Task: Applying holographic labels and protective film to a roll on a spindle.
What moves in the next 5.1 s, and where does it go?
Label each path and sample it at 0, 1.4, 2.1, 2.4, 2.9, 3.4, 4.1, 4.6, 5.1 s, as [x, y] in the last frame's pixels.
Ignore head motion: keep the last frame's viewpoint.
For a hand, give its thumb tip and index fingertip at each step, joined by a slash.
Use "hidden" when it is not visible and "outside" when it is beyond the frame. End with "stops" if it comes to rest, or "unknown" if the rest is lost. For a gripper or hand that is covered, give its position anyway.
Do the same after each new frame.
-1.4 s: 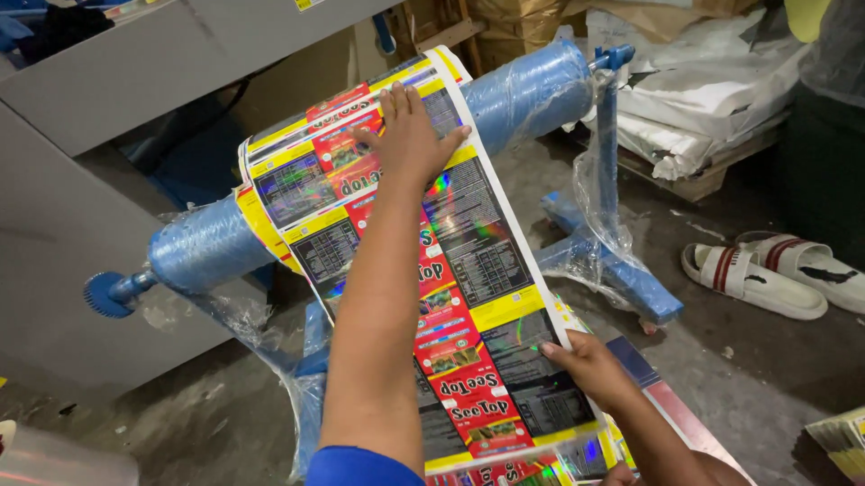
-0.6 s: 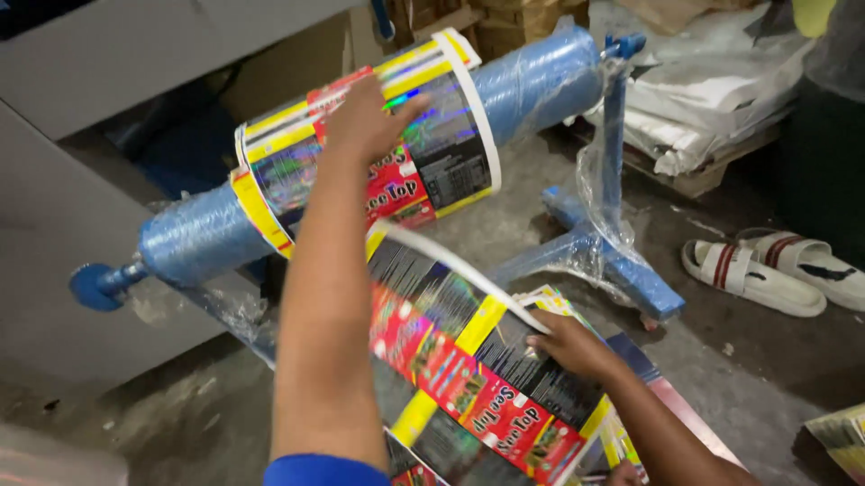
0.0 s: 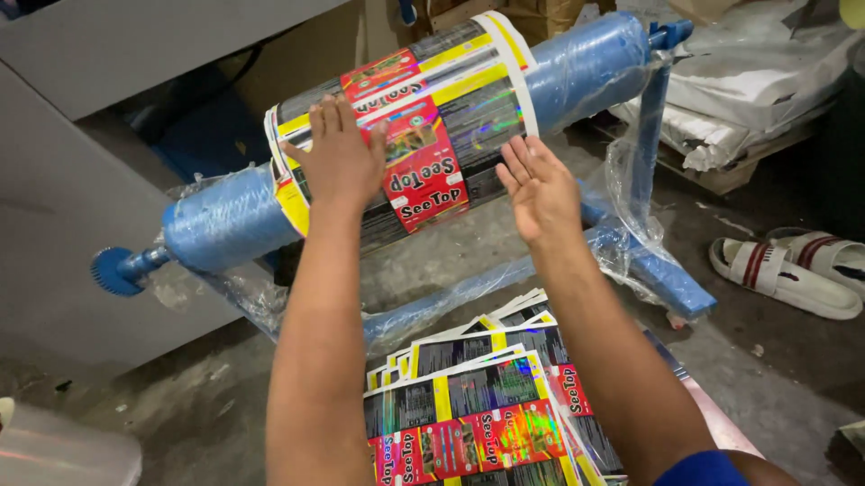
roll of printed labels on blue spindle: [403, 135] [411, 150] [415, 152] [409, 155] [418, 177] [428, 166] [414, 168] [404, 156] [399, 141]
clear holographic film piece: hidden [450, 280] [480, 333] [486, 351] [476, 385] [467, 401] [513, 411] [489, 350] [459, 301]
SeeTop holographic label sheet: hidden hidden hidden hidden hidden hidden [413, 141] [400, 137] [391, 134]
left hand: [382, 126]/[337, 97] [335, 232]/[329, 271] [407, 355]/[411, 354] [424, 410]/[426, 409] outside outside [423, 269]/[400, 224] [411, 146]/[365, 98] [387, 111]/[353, 74]
right hand: [531, 151]/[527, 135] [530, 191]/[526, 180] [595, 340]/[595, 335] [627, 401]/[623, 397] [655, 344]/[618, 334] [533, 302]/[515, 297] [534, 364]/[527, 349] [516, 349]/[508, 329] [500, 323]/[493, 307]

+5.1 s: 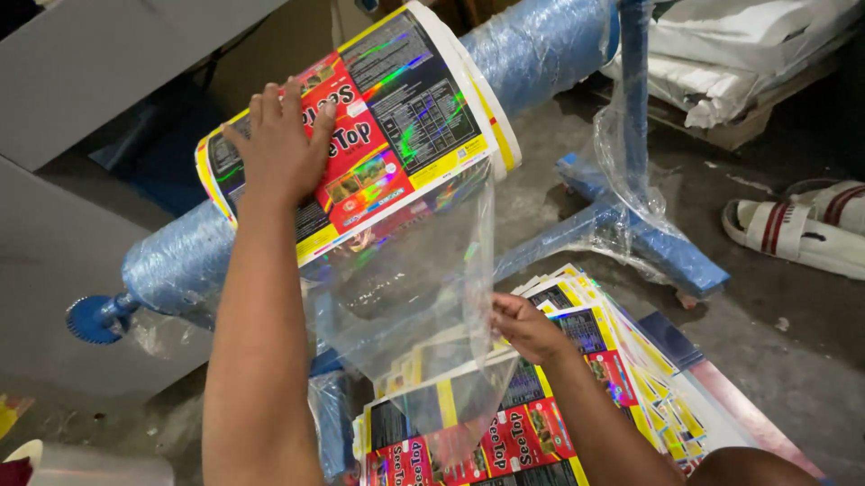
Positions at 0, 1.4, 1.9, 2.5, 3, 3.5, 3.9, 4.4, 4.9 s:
roll of printed labels on blue spindle: [354, 142] [359, 144] [388, 162] [419, 181] [357, 183] [371, 167] [362, 145] [367, 139] [357, 157]
clear holographic film piece: [419, 311] [409, 308] [400, 430] outside [803, 214] stops
SeeTop holographic label sheet: [345, 135] [338, 136] [373, 155] [408, 175] [367, 177] [405, 213] [437, 295] [459, 342] [465, 349]
SeeTop holographic label sheet: hidden hidden hidden hidden hidden hidden hidden [358, 109] [337, 120]
left hand: [334, 111]/[294, 77] [462, 130]/[390, 46] unknown
right hand: [493, 317]/[484, 300] [412, 310]/[399, 291] [443, 426]/[439, 420] [815, 218]/[832, 177] [500, 203]/[490, 191] [575, 298]/[571, 294] [554, 288]/[534, 273] [590, 312]/[568, 295] [575, 330]/[555, 321]

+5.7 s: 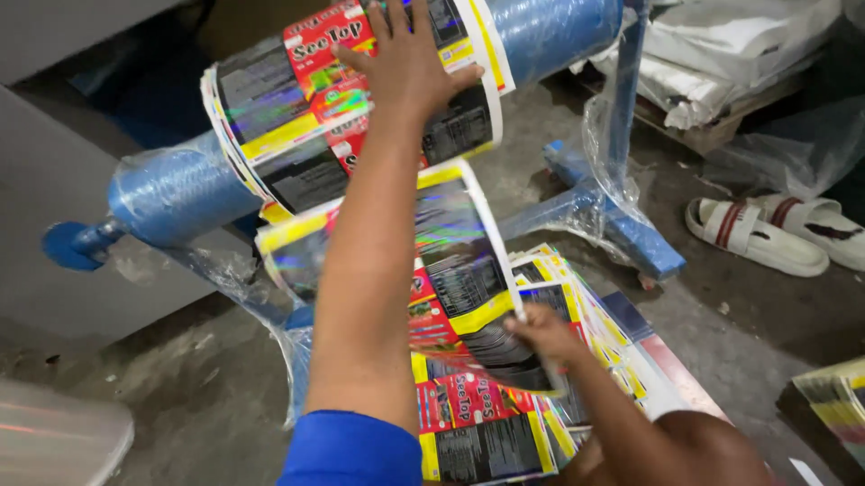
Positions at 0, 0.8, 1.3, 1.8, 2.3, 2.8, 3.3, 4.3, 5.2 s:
roll of printed labels on blue spindle: [354, 101] [371, 104] [358, 96] [363, 88] [360, 84] [349, 89] [361, 90] [373, 85] [370, 80]
SeeTop holographic label sheet: [419, 297] [468, 384] [468, 384] [468, 384] [468, 384] [468, 384] [468, 384] hidden hidden
SeeTop holographic label sheet: [338, 61] [319, 67] [288, 122] [400, 244] [402, 272] [432, 330] [435, 252] [452, 392] [452, 392]
SeeTop holographic label sheet: hidden hidden hidden hidden [349, 46] [332, 58] [342, 53] [360, 44] [401, 202]
left hand: [476, 76]/outside [324, 64]/[293, 36] [333, 108]/[313, 68] [333, 58]/[294, 27] [344, 67]/[290, 33] [457, 76]/[402, 12] [476, 86]/[409, 5] [329, 67]/[277, 37] [333, 70]/[288, 39]
right hand: [507, 325]/[504, 327] [452, 170]/[454, 162] [490, 140]/[497, 122] [601, 306]/[561, 290] [530, 244]/[518, 244] [528, 257]/[518, 258] [505, 259]/[496, 254] [445, 207]/[442, 215] [568, 284]/[548, 263]

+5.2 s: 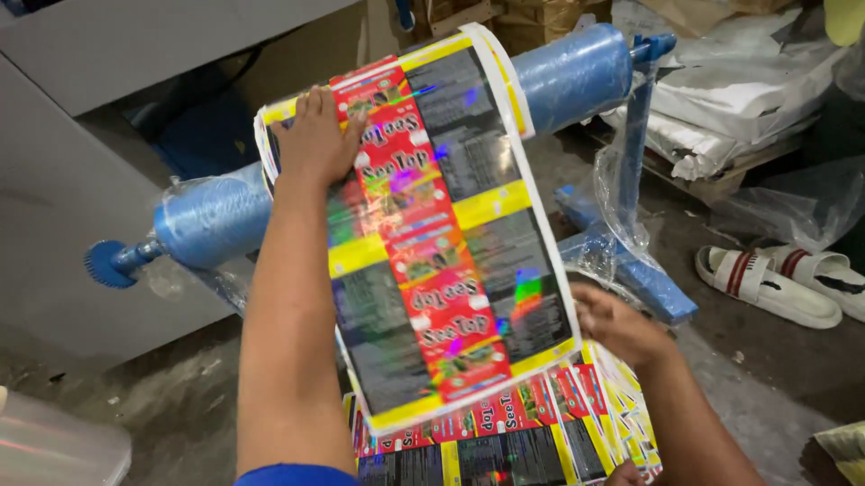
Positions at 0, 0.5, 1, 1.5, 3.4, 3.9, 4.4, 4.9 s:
roll of printed labels on blue spindle: [395, 124] [393, 131] [387, 135] [394, 143] hidden hidden [375, 185] [395, 157]
SeeTop holographic label sheet: [416, 236] [443, 314] [467, 347] [447, 313] [464, 375] [479, 364] [480, 452] [480, 452]
SeeTop holographic label sheet: hidden [388, 94] [394, 114] [404, 137] hidden hidden [401, 186] [417, 198]
left hand: [362, 115]/[322, 87] [400, 121]/[366, 81] [452, 155]/[420, 85] [502, 197]/[464, 108] unknown
right hand: [577, 321]/[558, 299] [546, 336]/[534, 323] [558, 351]/[545, 341] [509, 323]/[505, 320] [500, 323]/[501, 318] [509, 311]/[507, 303] [520, 189]/[487, 184] [527, 254]/[526, 255]

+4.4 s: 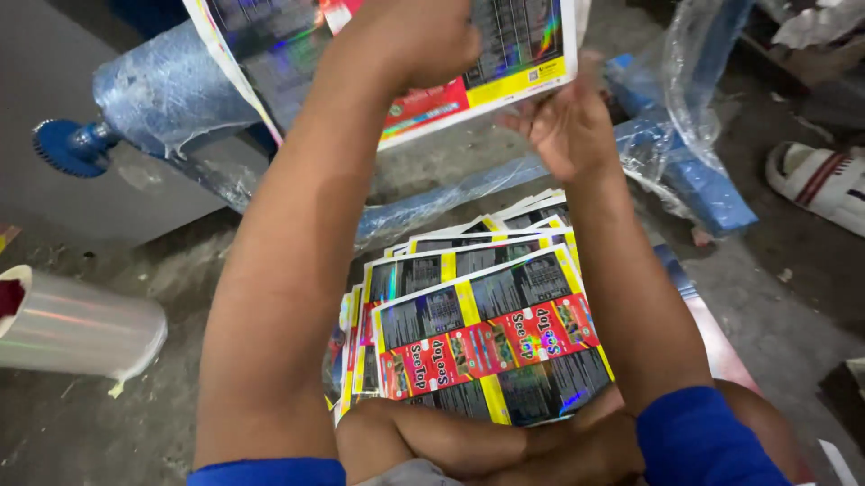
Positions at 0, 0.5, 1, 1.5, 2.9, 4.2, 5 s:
roll of printed labels on blue spindle: [378, 54] [408, 14] outside outside outside outside outside
SeeTop holographic label sheet: [392, 47] [420, 70] [451, 198] [471, 259] [467, 305] [488, 362] [488, 362]
SeeTop holographic label sheet: hidden hidden hidden outside outside [418, 66] [462, 225]
left hand: [464, 33]/[465, 16] outside outside [412, 11]/outside outside outside outside
right hand: [573, 69]/[529, 61] [569, 161]/[567, 163] [595, 161]/[566, 132] [590, 185]/[576, 167] [506, 233]/[497, 218] [574, 193]/[569, 197] [597, 179]/[585, 169]

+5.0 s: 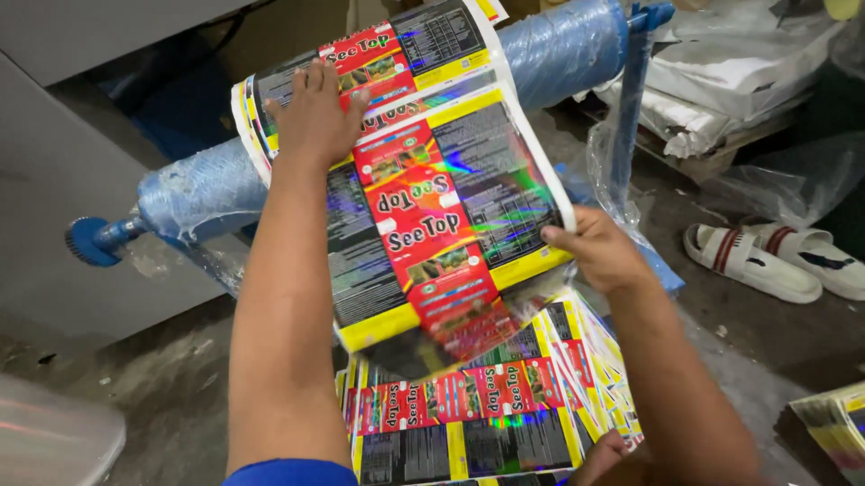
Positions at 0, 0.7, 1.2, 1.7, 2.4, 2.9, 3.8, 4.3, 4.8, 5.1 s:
roll of printed labels on blue spindle: [372, 105] [380, 100] [383, 110] [379, 109] [390, 114] [389, 120] [383, 105] [377, 98] [381, 112] [377, 118]
SeeTop holographic label sheet: [446, 277] [460, 262] [436, 251] [490, 327] [532, 427] stops
SeeTop holographic label sheet: [368, 61] [370, 59] [368, 70] [374, 60] [384, 69] [402, 154] [451, 262] [449, 267] [435, 265] [440, 327]
left hand: [366, 95]/[325, 64] [497, 76]/[446, 16] [487, 83]/[439, 19] [378, 47]/[334, 28] [350, 76]/[326, 56] [358, 99]/[327, 69] [351, 65]/[343, 75] [442, 56]/[408, 36] [496, 57]/[434, 11] [474, 43]/[431, 18]
right hand: [545, 236]/[534, 229] [523, 237]/[514, 242] [495, 245]/[489, 246] [496, 267]/[492, 259] [529, 96]/[503, 97] [524, 212]/[521, 210] [561, 229]/[547, 217] [549, 253]/[537, 243] [520, 265]/[509, 262] [527, 318]/[524, 317]

